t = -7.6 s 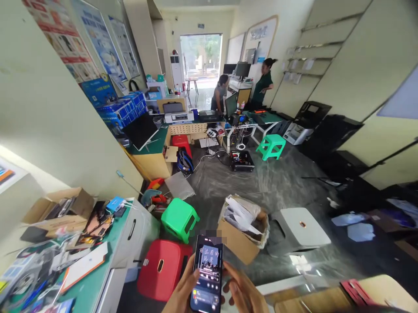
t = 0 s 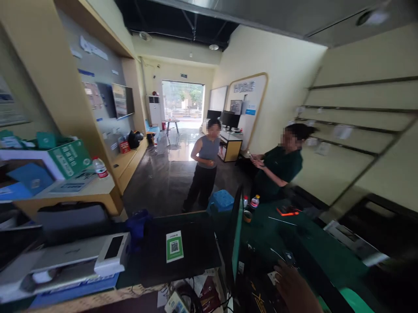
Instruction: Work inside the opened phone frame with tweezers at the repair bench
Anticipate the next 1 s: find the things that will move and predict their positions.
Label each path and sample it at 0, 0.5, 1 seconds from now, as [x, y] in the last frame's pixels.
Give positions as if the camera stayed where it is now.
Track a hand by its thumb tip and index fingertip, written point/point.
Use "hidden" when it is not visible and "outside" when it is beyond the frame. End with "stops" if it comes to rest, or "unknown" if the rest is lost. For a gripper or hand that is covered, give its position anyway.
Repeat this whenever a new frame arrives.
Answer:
right hand: [288, 258]/[279, 256] [162, 288]/[147, 291] outside

